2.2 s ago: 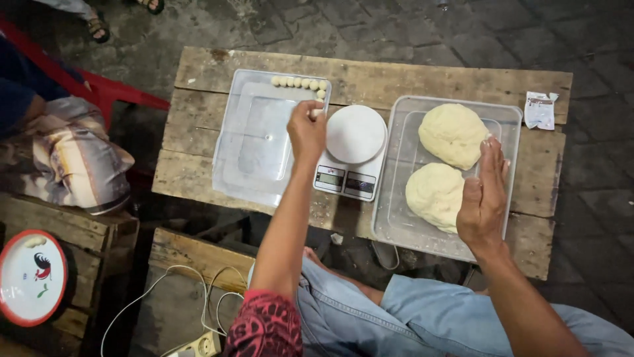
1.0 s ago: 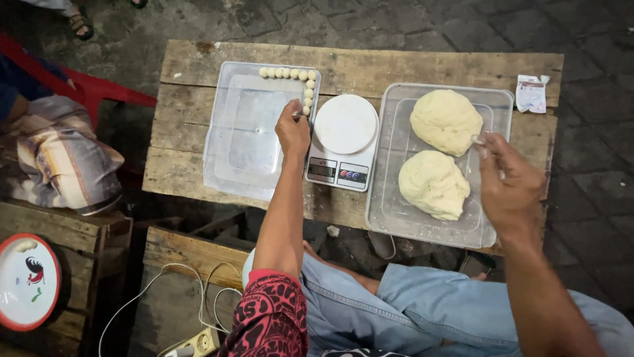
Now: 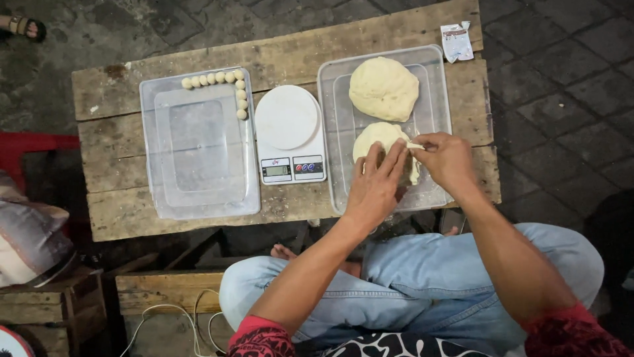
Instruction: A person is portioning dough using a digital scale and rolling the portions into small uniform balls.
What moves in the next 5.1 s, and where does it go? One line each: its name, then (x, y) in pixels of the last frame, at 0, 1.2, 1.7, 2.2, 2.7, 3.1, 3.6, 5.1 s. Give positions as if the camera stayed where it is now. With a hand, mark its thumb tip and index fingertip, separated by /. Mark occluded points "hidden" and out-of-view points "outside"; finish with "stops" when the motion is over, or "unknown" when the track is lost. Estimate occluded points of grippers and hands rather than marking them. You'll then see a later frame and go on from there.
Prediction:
small dough portion: (414, 146) (399, 148) (407, 149) (420, 131) (386, 132) (366, 141) (297, 127) (288, 120)
left hand: (400, 186)/(406, 149) (391, 160)/(391, 132) (395, 161)/(393, 152) (372, 157)/(374, 144) (382, 146)/(372, 121) (371, 140)/(364, 128) (292, 122)/(290, 118) (292, 120)/(287, 114)
right hand: (412, 154)/(416, 140) (407, 155)/(409, 136) (412, 149)/(415, 138) (430, 134)/(430, 121) (429, 130)/(409, 118) (419, 140)/(414, 111) (421, 133)/(426, 108) (389, 146)/(395, 128)

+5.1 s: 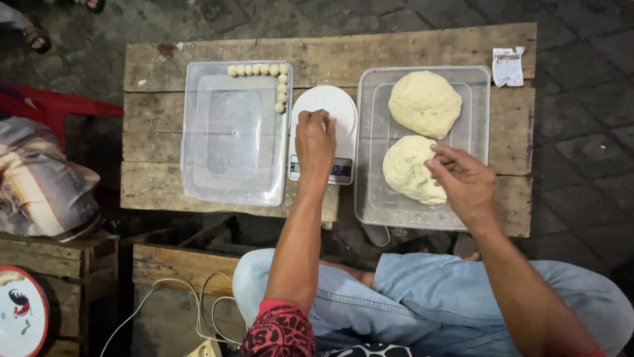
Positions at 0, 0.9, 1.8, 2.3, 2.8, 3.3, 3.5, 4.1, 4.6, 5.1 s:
left hand: (333, 123)/(329, 116) (399, 146)/(410, 139) (414, 170)/(440, 145) (435, 210)/(433, 171) (437, 202)/(447, 191) (430, 185)/(440, 183) (424, 192)/(436, 188) (383, 148)/(414, 118) (336, 155)/(380, 115) (350, 161)/(400, 129)
right hand: (428, 163)/(436, 146) (411, 182)/(414, 162) (421, 230)/(412, 165) (432, 207)/(437, 143) (443, 201)/(457, 139) (429, 202)/(432, 157) (406, 223)/(404, 178) (376, 199)/(382, 145) (328, 211)/(318, 160) (335, 177)/(323, 122)

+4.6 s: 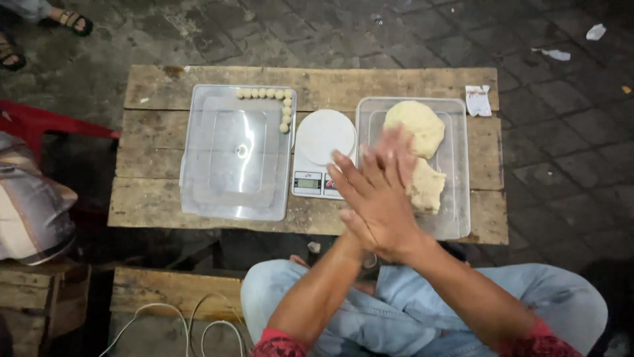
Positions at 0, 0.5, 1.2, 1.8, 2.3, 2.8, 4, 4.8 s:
left hand: (350, 160)/(386, 129) (362, 166)/(402, 140) (378, 164)/(397, 137) (373, 161)/(391, 163) (345, 152)/(373, 126) (375, 171)/(418, 145) (354, 153)/(384, 136) (292, 121)/(283, 113)
right hand: (347, 207)/(341, 160) (353, 177)/(348, 127) (349, 203)/(338, 154) (372, 165)/(367, 114) (353, 207)/(339, 161) (372, 178)/(370, 122) (349, 155)/(350, 107) (466, 197)/(461, 196)

